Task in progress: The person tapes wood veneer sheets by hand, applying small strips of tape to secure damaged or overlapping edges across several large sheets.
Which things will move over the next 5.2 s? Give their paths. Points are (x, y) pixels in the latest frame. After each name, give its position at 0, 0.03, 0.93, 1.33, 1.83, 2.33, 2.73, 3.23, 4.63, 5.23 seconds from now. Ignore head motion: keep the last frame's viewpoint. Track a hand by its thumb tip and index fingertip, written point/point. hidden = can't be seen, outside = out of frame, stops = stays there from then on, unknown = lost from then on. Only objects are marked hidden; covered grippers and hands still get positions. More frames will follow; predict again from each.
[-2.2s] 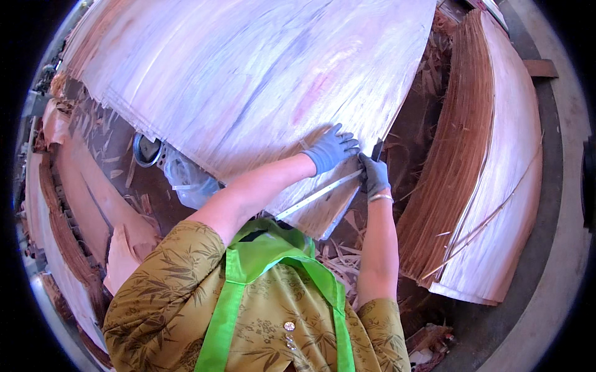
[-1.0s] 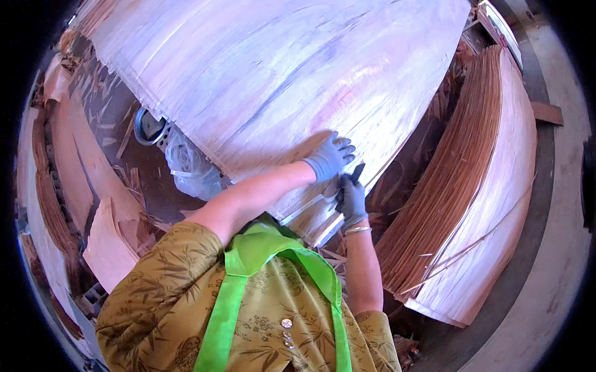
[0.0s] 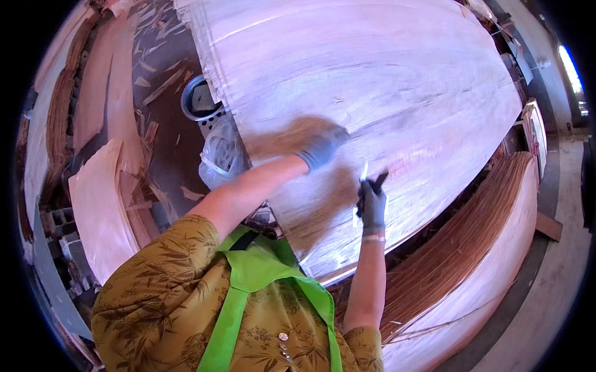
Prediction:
black utility knife: (379, 182) (379, 171) (337, 119) (329, 129) (364, 106) (349, 128) (388, 169) (328, 182) (168, 307) (402, 336)
long white tape strip: (362, 179) (362, 168) (328, 164) (318, 156) (345, 145) (332, 158) hidden hidden (163, 309) (398, 330)
long pinkish veneer strip: hidden hidden hidden hidden hidden hidden hidden hidden (180, 328) (136, 325)
left hand: (341, 145)/(350, 140) (333, 136)/(342, 129) (295, 109)/(307, 95) (300, 128)/(310, 119) (323, 104)/(336, 94) (334, 115)/(346, 115) (311, 80)/(336, 71) (161, 249)/(153, 244) (139, 341)/(143, 346) (158, 353)/(142, 357)
right hand: (365, 183)/(361, 184) (364, 171)/(360, 172) (323, 127)/(323, 132) (315, 135)/(315, 140) (351, 110)/(350, 115) (337, 131)/(336, 135) (370, 165)/(365, 168) (303, 186)/(305, 197) (170, 318)/(175, 315) (397, 334)/(394, 333)

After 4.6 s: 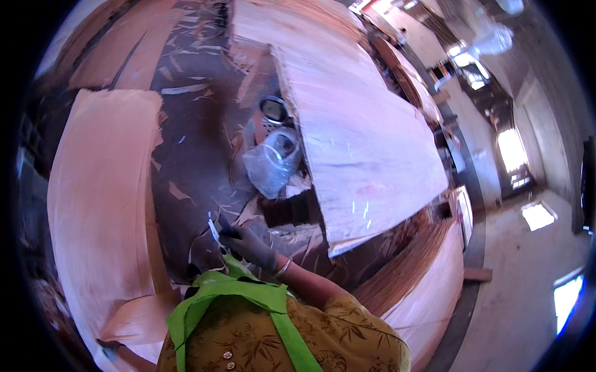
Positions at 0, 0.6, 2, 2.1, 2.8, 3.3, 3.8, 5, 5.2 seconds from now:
black utility knife: (224, 226) (390, 291) (449, 244) (452, 239) (456, 218) (456, 208) (452, 194) (440, 180) (440, 185)
long white tape strip: (213, 230) (386, 285) (447, 240) (449, 235) (452, 214) (453, 204) (449, 191) (440, 184) (439, 186)
long pinkish veneer strip: (138, 321) (305, 166) (426, 169) (425, 167) (416, 166) stops
left hand: (83, 319)/(83, 331) (306, 195)/(309, 182) (424, 163)/(428, 159) (423, 160)/(427, 157) (431, 183)/(433, 178) (439, 196)/(440, 191) (438, 182)/(439, 178) stops
right hand: (222, 239)/(221, 242) (386, 288)/(383, 289) (447, 242)/(446, 242) (449, 237)/(449, 236) (454, 217)/(453, 217) (454, 207)/(454, 206) (450, 193)/(449, 193) (439, 182)/(438, 182) (440, 185)/(438, 186)

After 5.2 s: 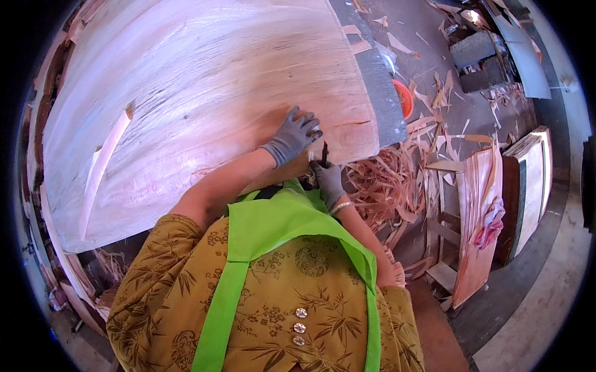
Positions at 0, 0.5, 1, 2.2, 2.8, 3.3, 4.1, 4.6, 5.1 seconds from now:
black utility knife: (324, 154) (374, 127) (378, 138) hidden (256, 166) (252, 163) (287, 140) (247, 102) (231, 67)
long white tape strip: (312, 160) (359, 133) (345, 164) hidden hidden hidden hidden hidden hidden
long pinkish veneer strip: (101, 163) (101, 163) (101, 163) (102, 169) (97, 167) (164, 183) (157, 195) (152, 186) (149, 142)
left hand: (311, 137)/(319, 132) (344, 131)/(348, 127) (359, 133)/(358, 129) (114, 163)/(103, 154) (100, 158)/(94, 149) (170, 198)/(162, 179) (127, 219)/(127, 219) (108, 182)/(109, 181) (101, 142)/(103, 143)
right hand: (315, 160)/(312, 161) (362, 131)/(361, 133) (361, 143)/(360, 145) (264, 215)/(265, 213) (257, 187)/(253, 173) (246, 179)/(248, 167) (280, 141)/(284, 141) (242, 112)/(242, 111) (220, 78)/(230, 72)

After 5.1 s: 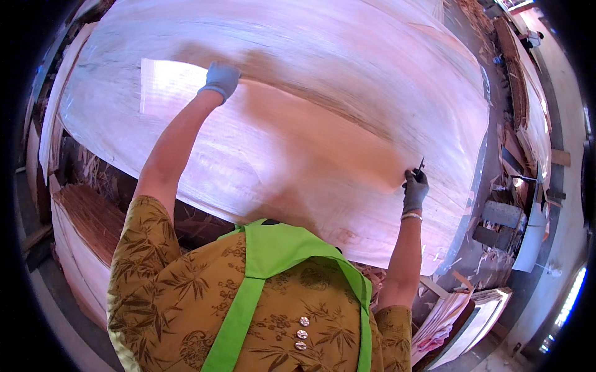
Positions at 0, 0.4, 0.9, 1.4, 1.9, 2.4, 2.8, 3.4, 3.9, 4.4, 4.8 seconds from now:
black utility knife: (419, 170) (420, 146) (331, 106) (330, 98) (401, 163) (377, 140) (308, 89) (334, 132) (397, 169) (411, 177) (415, 144)
left hand: (234, 76)/(233, 78) (274, 88)/(277, 76) (294, 103)/(290, 91) (294, 102)/(297, 88) (292, 101)/(297, 86) (300, 103)/(298, 88) (298, 101)/(296, 81) (312, 122)/(320, 102) stops
right hand: (407, 169)/(412, 168) (409, 147)/(414, 147) (336, 113)/(337, 112) (337, 103)/(340, 103) (400, 166)/(404, 172) (373, 149)/(378, 133) (310, 100)/(314, 95) (344, 142)/(345, 141) (403, 176)/(405, 173) (417, 183)/(420, 180) (415, 150)/(418, 143)

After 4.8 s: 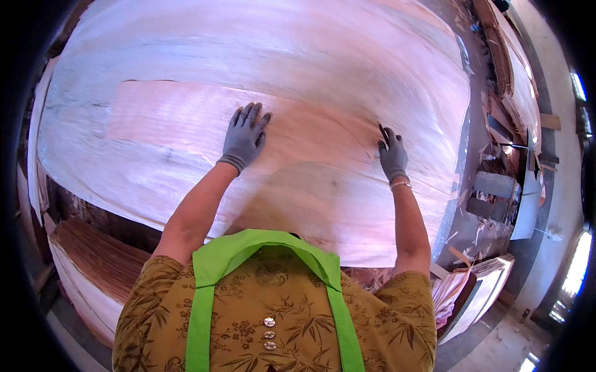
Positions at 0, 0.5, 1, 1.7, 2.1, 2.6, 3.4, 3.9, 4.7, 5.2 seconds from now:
black utility knife: (384, 134) (446, 212) (341, 125) (341, 123) (341, 123) (350, 181) (338, 261) (389, 211) (379, 187) (313, 153)
long white tape strip: hidden hidden hidden hidden hidden hidden (310, 271) (369, 199) (364, 174) (293, 147)
long pinkish veneer strip: (244, 126) (244, 126) (244, 126) (198, 116) (199, 139) (168, 190) stops
left hand: (262, 132)/(269, 113) (261, 132)/(268, 114) (260, 128)/(267, 109) (198, 102)/(202, 96) (168, 158)/(172, 152) (134, 215)/(140, 209) (168, 144)/(181, 137) (293, 152)/(307, 149) (356, 162)/(364, 163) (269, 123)/(288, 109)
right hand: (384, 141)/(387, 133) (439, 205)/(438, 202) (334, 140)/(339, 137) (333, 138)/(338, 135) (333, 136)/(338, 133) (339, 191)/(337, 193) (326, 275)/(326, 275) (373, 210)/(368, 207) (367, 184)/(361, 188) (296, 156)/(292, 156)

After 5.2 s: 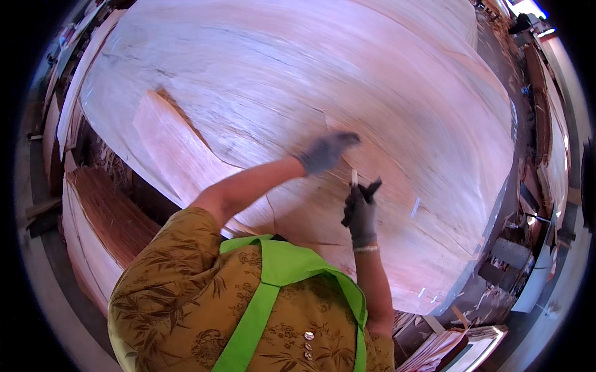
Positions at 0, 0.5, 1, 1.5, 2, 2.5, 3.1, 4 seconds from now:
black utility knife: (372, 189) (346, 134) (357, 148) (389, 160) (379, 171) (366, 191) (304, 237) (272, 227)
long white tape strip: (355, 179) (325, 144) (343, 140) (373, 159) hidden hidden hidden hidden
long pinkish veneer strip: (207, 177) (207, 177) (207, 177) (207, 177) (207, 177) (207, 177) (223, 186) (176, 188)
left hand: (338, 149)/(359, 141) (316, 132)/(330, 127) (317, 124)/(335, 117) (365, 156)/(376, 153) (352, 170)/(369, 167) (350, 175)/(360, 172) (182, 152)/(186, 132) (132, 182)/(133, 180)
right hand: (356, 188)/(351, 186) (332, 134)/(329, 139) (342, 145)/(340, 154) (374, 159)/(372, 163) (365, 173)/(366, 174) (353, 195)/(357, 196) (293, 241)/(302, 235) (264, 228)/(269, 221)

